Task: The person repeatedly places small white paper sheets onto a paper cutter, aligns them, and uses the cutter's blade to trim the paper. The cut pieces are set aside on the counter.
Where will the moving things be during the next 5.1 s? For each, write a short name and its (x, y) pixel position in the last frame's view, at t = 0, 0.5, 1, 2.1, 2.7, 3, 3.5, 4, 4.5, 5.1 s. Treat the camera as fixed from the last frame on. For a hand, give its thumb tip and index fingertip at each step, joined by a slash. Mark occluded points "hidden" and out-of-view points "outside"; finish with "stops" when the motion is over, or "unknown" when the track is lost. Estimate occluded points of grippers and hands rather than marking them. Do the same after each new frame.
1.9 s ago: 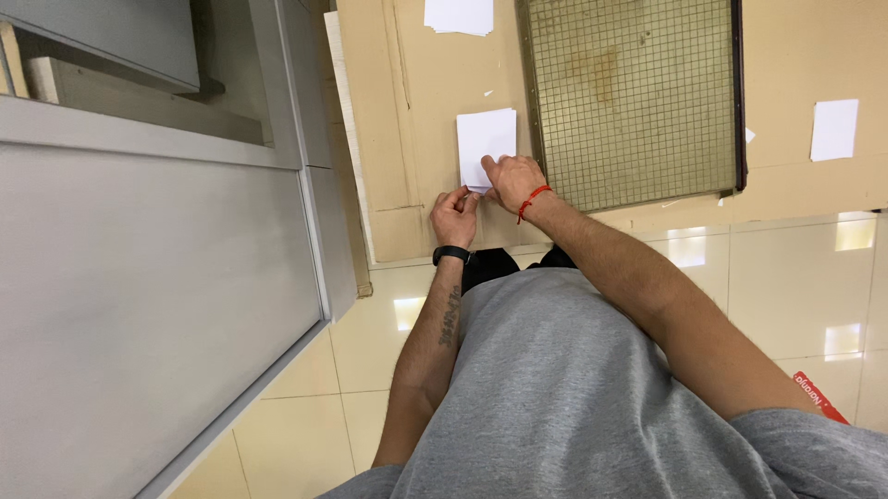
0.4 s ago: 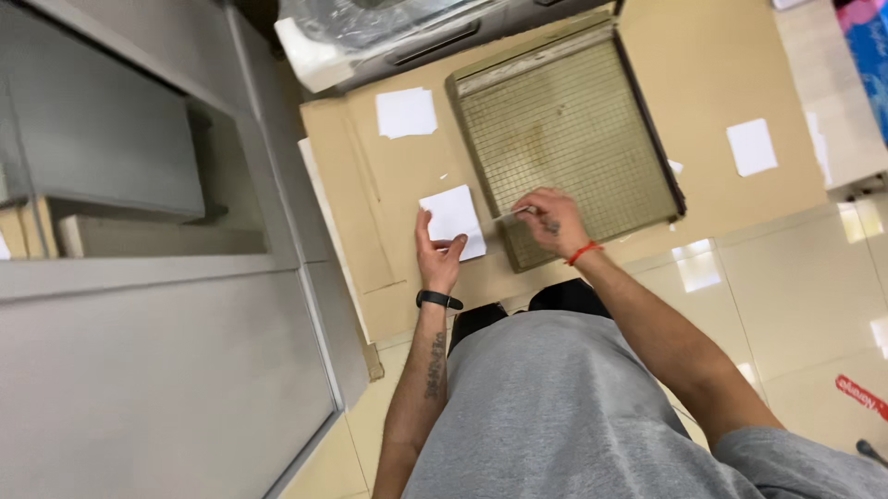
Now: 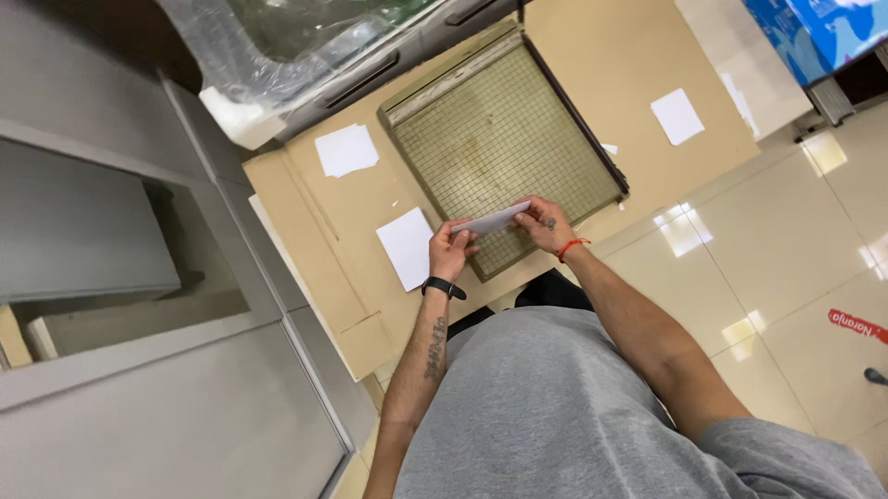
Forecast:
small white paper sheets: (490, 219) (491, 220) (536, 194) (540, 64) (544, 52) (543, 50) (542, 41) (555, 37) (550, 43) (550, 44)
black paper cutter blade arm: (520, 11) (520, 11) (520, 11) (520, 11) (520, 11) (520, 11) (520, 11) outside outside (595, 94)
left hand: (465, 231)/(468, 221) (471, 237)/(472, 231) (518, 206)/(516, 215) (531, 82)/(514, 67) (536, 67)/(516, 51) (537, 65)/(518, 48) (540, 65)/(523, 43) (551, 57)/(531, 39) (551, 72)/(532, 48) (549, 72)/(531, 48)
right hand: (515, 216)/(512, 207) (516, 215)/(513, 210) (565, 188)/(565, 182) (566, 71)/(568, 72) (556, 73)/(564, 77) (556, 73)/(563, 76) (621, 13)/(618, 13) outside outside (668, 165)/(664, 124)

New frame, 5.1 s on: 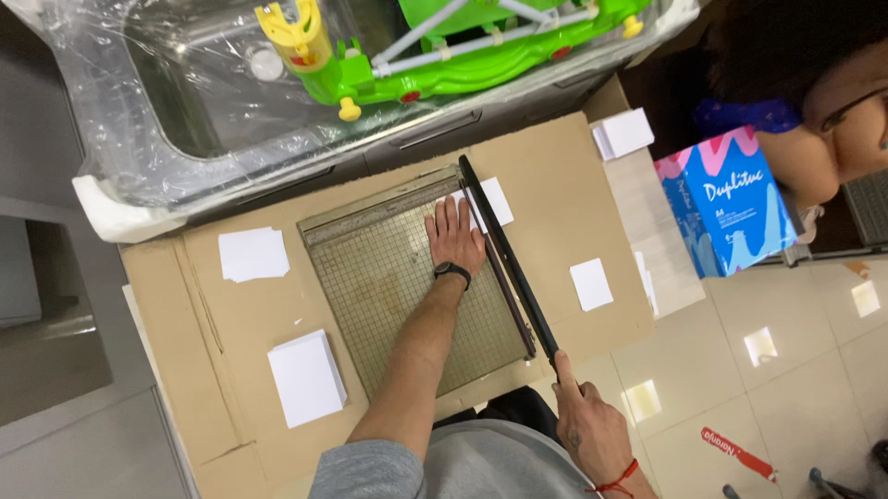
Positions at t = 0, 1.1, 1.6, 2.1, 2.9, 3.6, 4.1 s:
small white paper sheets: (481, 205) (489, 211) (485, 216) (490, 208) (529, 219) (585, 359) (521, 345)
black paper cutter blade arm: (512, 273) (496, 50) (466, 124) stops
left hand: (476, 231)/(463, 203) (478, 233)/(464, 205) (470, 235)/(460, 209) (473, 231)/(462, 212) (532, 239)/(527, 211) (581, 363)/(586, 340) (503, 353)/(503, 343)
right hand: (557, 390)/(559, 351) outside outside (494, 227)/(494, 228) (579, 359)/(579, 358) (582, 372)/(583, 377) (553, 352)/(550, 351)

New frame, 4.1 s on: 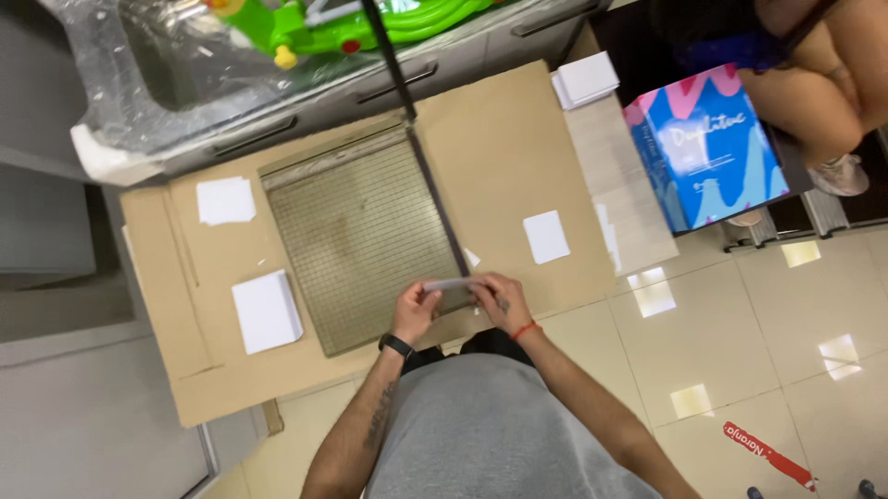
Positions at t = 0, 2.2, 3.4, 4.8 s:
small white paper sheets: (450, 283) (576, 292) (400, 286) (575, 74)
small white cut paper pieces: (545, 236) (579, 292) (395, 290) (581, 64)
left hand: (439, 293)/(439, 284) (564, 299)/(570, 274) (398, 294)/(396, 282) (567, 87)/(559, 95)
right hand: (472, 286)/(469, 286) (586, 312)/(586, 313) (411, 280)/(405, 275) (595, 75)/(599, 70)

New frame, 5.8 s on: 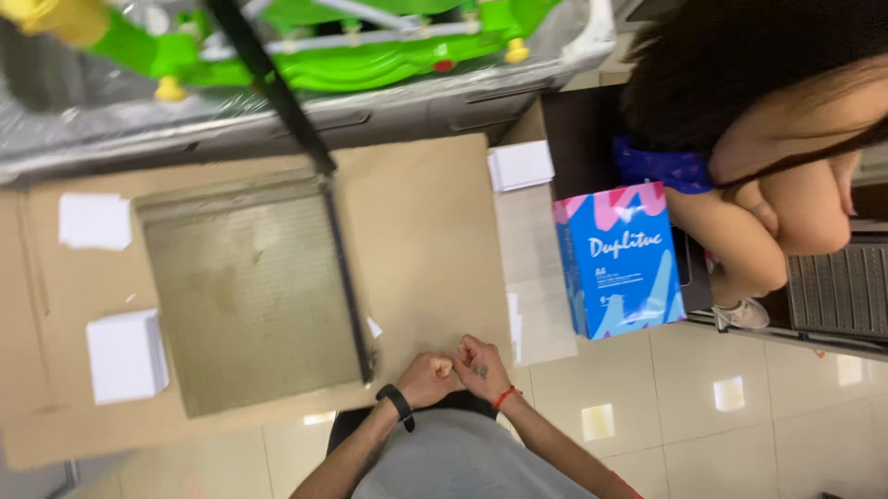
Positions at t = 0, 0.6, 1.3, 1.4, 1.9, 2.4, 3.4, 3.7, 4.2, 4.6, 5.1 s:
small white paper sheets: hidden hidden (100, 369) (100, 369) (104, 365) (109, 364) (113, 359) (107, 363) (105, 365) (91, 368) (151, 395)
left hand: (452, 376)/(436, 376) (284, 429)/(269, 425) (91, 466)/(82, 478) (86, 463)/(78, 474) (99, 419)/(84, 405) (107, 413)/(93, 401) (113, 397)/(108, 393) (110, 399)/(116, 394) (102, 394)/(111, 395) (88, 396)/(91, 381) (133, 393)/(135, 385)
right hand: (451, 353)/(465, 359) (269, 384)/(299, 388) (127, 412)/(123, 392) (124, 413)/(121, 393) (118, 395)/(118, 382) (116, 396)/(123, 379) (122, 397)/(122, 376) (111, 399)/(109, 381) (112, 388)/(118, 380) (102, 391)/(113, 380) (179, 395)/(176, 387)

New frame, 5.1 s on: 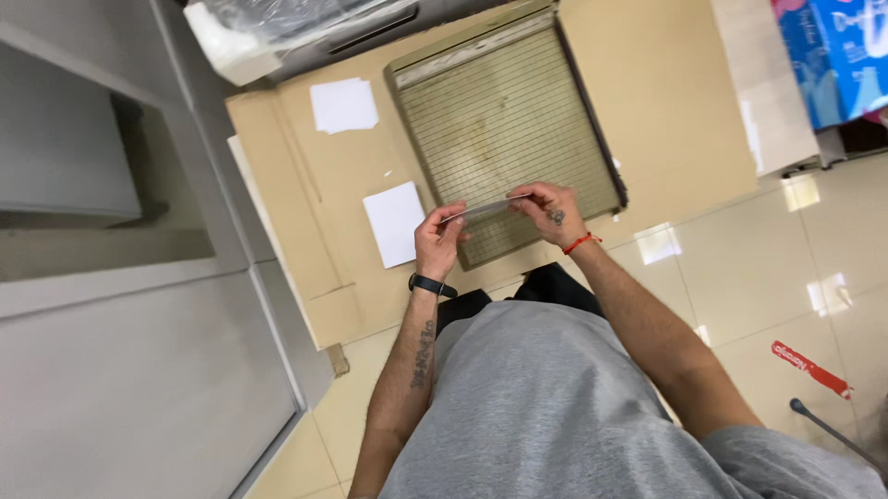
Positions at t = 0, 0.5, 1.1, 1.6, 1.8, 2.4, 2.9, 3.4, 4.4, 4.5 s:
small white paper sheets: (486, 208) (506, 204) (542, 190) (568, 170) (582, 158) (573, 54) (577, 42) (579, 36) (577, 42) (569, 50)
left hand: (459, 218)/(461, 209) (477, 217)/(480, 206) (518, 220)/(524, 209) (553, 197)/(561, 185) (570, 185)/(579, 173) (557, 75)/(546, 54) (563, 62)/(551, 35) (563, 67)/(551, 39) stops
right hand: (513, 202)/(509, 195) (528, 201)/(525, 193) (585, 195)/(565, 185) (625, 165)/(624, 160) (610, 159)/(608, 159) (597, 65)/(596, 64) (600, 55)/(600, 55) (620, 73)/(621, 85) (581, 88)/(579, 96) (576, 82)/(577, 90)

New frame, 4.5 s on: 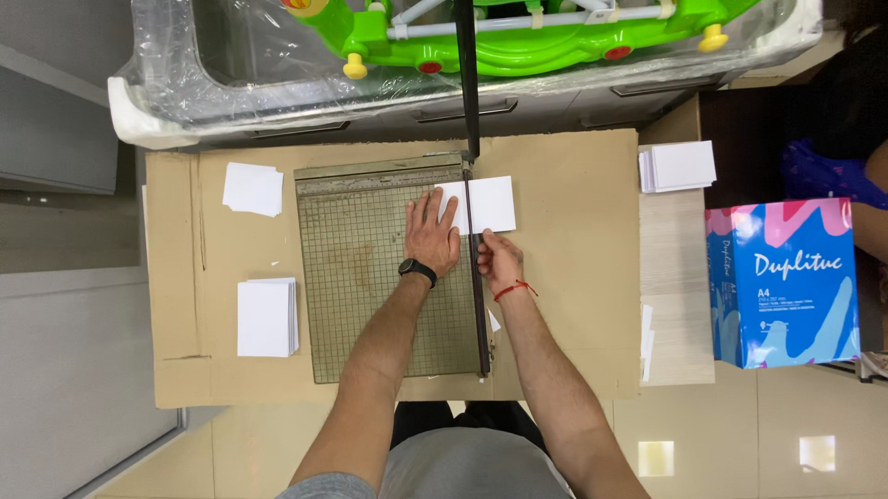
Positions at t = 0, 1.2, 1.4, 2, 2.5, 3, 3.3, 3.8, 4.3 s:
black paper cutter blade arm: (468, 69) (468, 69) outside (460, 243) (477, 295) (489, 287) (489, 316) outside outside
small white paper sheets: (475, 207) (471, 214) (464, 217) (462, 217) (470, 213) (469, 219) stops
left hand: (456, 230)/(455, 200) (454, 232)/(455, 204) (449, 236)/(451, 207) (454, 239)/(451, 209) (456, 239)/(457, 211) (457, 238)/(459, 210) (456, 239)/(458, 211) (449, 241)/(449, 213) (436, 242)/(436, 215)
right hand: (485, 233)/(484, 240) (486, 81)/(487, 54) outside (380, 286)/(409, 297) (456, 429)/(471, 394) (487, 411)/(498, 385) (475, 402)/(511, 409) outside (466, 62)/(487, 22)

